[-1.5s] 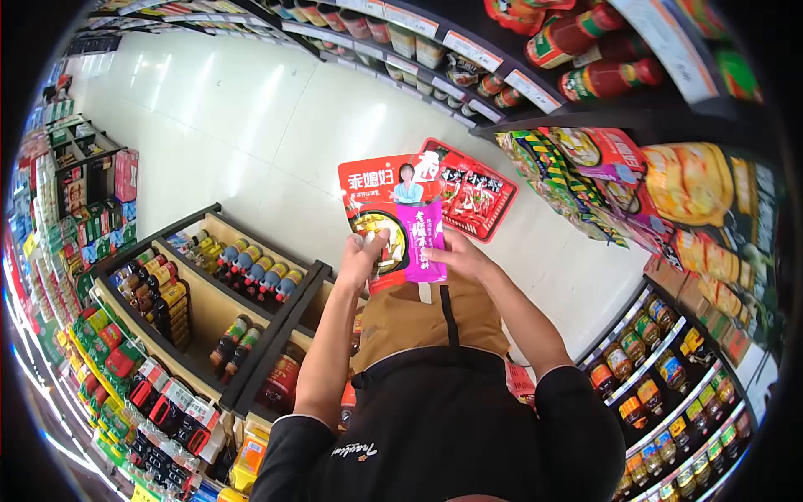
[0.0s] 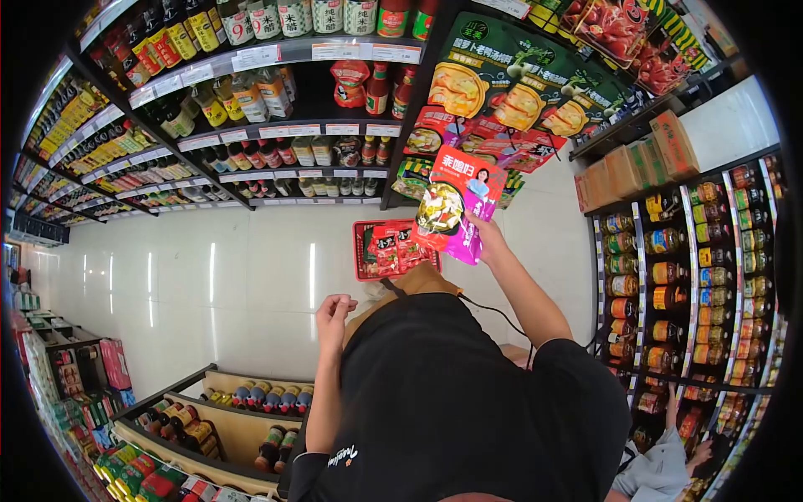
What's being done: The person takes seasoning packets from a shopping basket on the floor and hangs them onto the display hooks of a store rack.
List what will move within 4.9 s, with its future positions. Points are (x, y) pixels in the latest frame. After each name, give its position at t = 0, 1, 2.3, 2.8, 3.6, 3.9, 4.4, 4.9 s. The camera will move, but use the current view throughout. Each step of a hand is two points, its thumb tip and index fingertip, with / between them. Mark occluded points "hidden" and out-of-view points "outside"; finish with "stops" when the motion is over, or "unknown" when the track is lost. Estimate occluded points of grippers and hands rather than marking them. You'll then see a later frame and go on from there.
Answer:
red and purple pickled fish seasoning packet: (458, 205) (448, 177) (496, 153) (498, 147) (487, 149) stops
left hand: (345, 297)/(349, 299) (335, 309)/(342, 309) (426, 251)/(427, 256) (446, 248)/(447, 251) (381, 349)/(379, 358) (384, 309)/(377, 316) (350, 292)/(348, 299) (382, 311)/(380, 317)
right hand: (466, 211)/(461, 209) (457, 183)/(453, 181) (483, 161)/(496, 154) (497, 138)/(508, 129) (479, 243)/(479, 245) (482, 272)/(485, 275) (476, 246)/(477, 241) (522, 255)/(523, 256)

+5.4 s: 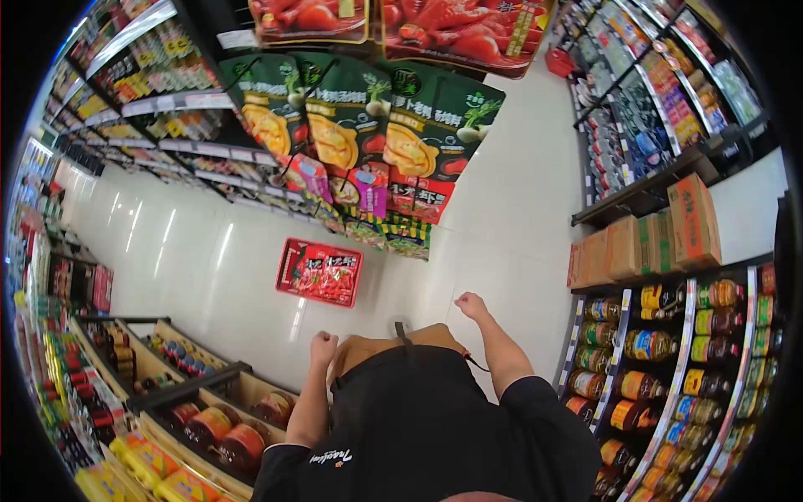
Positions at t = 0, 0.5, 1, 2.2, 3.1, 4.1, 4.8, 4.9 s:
left hand: (334, 337)/(331, 340) (330, 377)/(331, 379) (334, 386)/(334, 387) (370, 374)/(371, 377) (391, 357)/(390, 359) (371, 349)/(374, 349) (337, 345)/(340, 345) (330, 344)/(333, 344)
right hand: (455, 304)/(460, 303) (438, 308)/(445, 306) (427, 306)/(434, 301) (386, 292)/(390, 285) (330, 292)/(320, 289) (323, 285)/(320, 284) (316, 284)/(314, 284) (310, 285)/(308, 284)

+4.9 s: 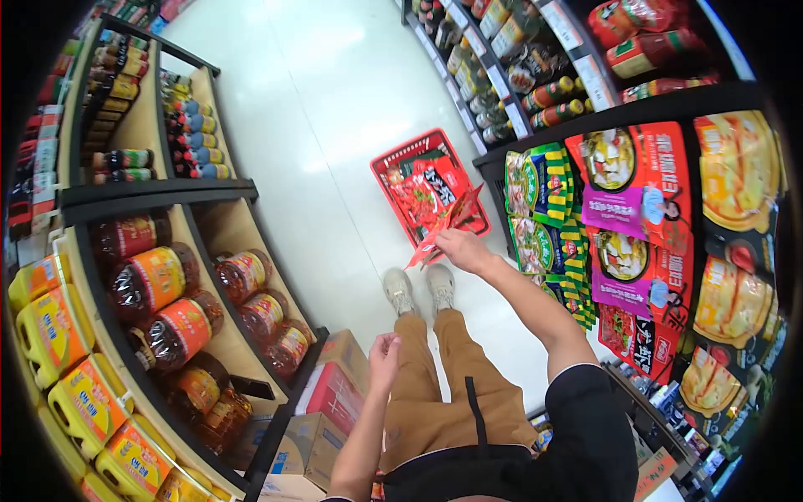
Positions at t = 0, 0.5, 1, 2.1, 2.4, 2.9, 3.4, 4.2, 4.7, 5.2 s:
red crayfish seasoning packet: (444, 226) (449, 211) (469, 210) (388, 457) (346, 437) (495, 454) (574, 468) (602, 470) (602, 469) (592, 452)
left hand: (397, 340)/(398, 337) (384, 366)/(384, 363) (381, 363)/(381, 358) (371, 446)/(365, 431) (296, 450)/(301, 430) (421, 496)/(427, 473) outside/(520, 484) (589, 492)/(592, 474) (584, 494)/(588, 475) (560, 476)/(562, 464)
right hand: (442, 249)/(442, 245) (450, 223)/(451, 220) (466, 216)/(462, 204) outside/(377, 488) (458, 487)/(463, 466) (535, 488)/(510, 464) (593, 490)/(599, 465) (619, 478)/(627, 459) (624, 470)/(627, 454) (615, 456)/(611, 443)

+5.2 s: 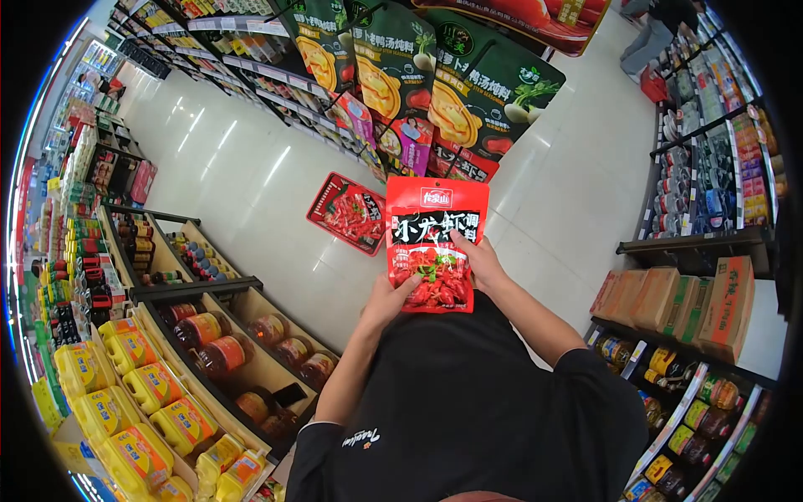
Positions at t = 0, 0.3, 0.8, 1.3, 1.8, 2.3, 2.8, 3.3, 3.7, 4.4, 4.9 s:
red crayfish seasoning packet: (434, 243) (424, 250) (419, 254) (433, 234) (437, 222) (449, 191) (455, 177) stops
left hand: (419, 276)/(420, 269) (409, 282)/(412, 279) (403, 278)/(406, 275) (393, 267)/(400, 269) (391, 272)/(390, 265) (372, 280)/(371, 274) (325, 249)/(328, 247) (285, 230)/(289, 232) (300, 238)/(302, 243) (342, 212)/(338, 216) (355, 226)/(355, 230)
right hand: (455, 231)/(448, 227) (448, 230)/(436, 228) (440, 237)/(434, 237) (458, 222)/(450, 218) (460, 211)/(453, 208) (468, 182)/(465, 182) (453, 244)/(458, 256) (361, 208)/(368, 211) (359, 221)/(364, 224) (370, 233)/(371, 239) (369, 232)/(368, 238)

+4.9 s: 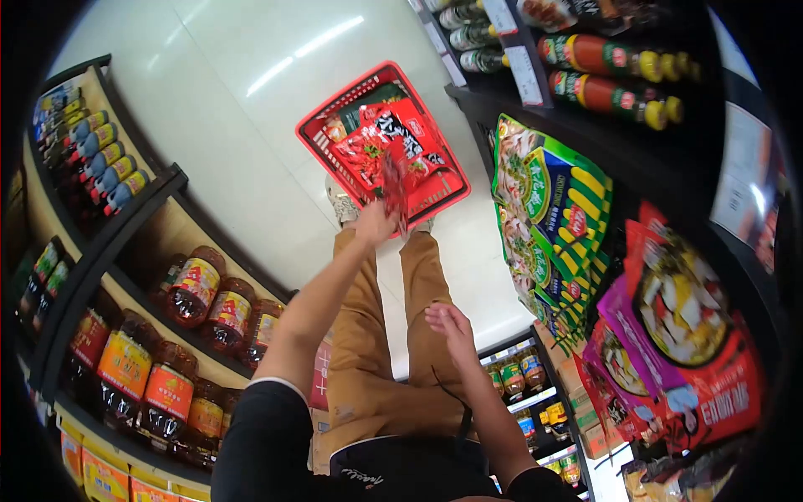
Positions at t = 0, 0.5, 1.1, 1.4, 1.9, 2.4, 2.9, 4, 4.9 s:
red crayfish seasoning packet: (394, 188) (363, 289) outside outside hidden outside outside outside outside
left hand: (396, 210)/(389, 210) (366, 377)/(375, 364) outside unknown
right hand: (443, 310)/(433, 308) (426, 335)/(398, 325) outside unknown

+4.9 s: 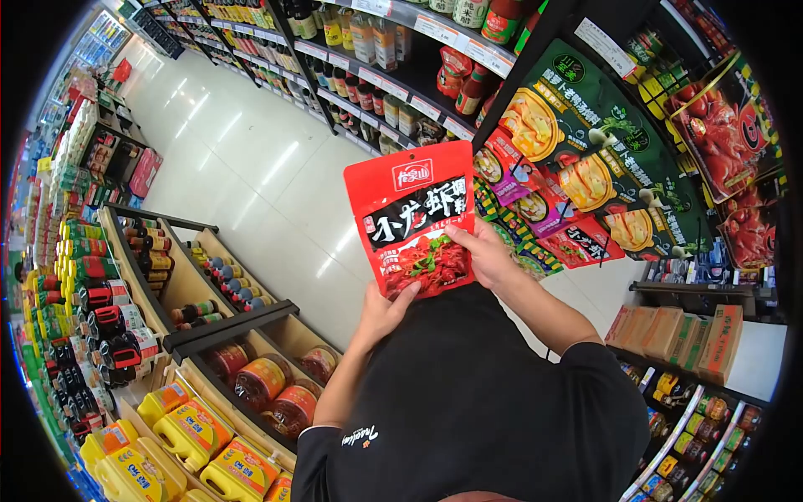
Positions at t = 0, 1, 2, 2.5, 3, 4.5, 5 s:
red crayfish seasoning packet: (415, 221) (561, 184) (584, 238) (521, 306) (549, 337) (579, 344) (600, 298)
left hand: (415, 282)/(413, 271) (351, 291)/(373, 268) (452, 290)/(460, 283) (486, 317)/(515, 293) (553, 309)/(563, 321) (552, 359)/(552, 350) (572, 329)/(565, 328)
right hand: (451, 226)/(442, 218) (537, 194)/(488, 201) (579, 255)/(578, 266) (547, 293)/(539, 287) (550, 428)/(544, 401) (575, 348)/(579, 337) (607, 302)/(601, 289)

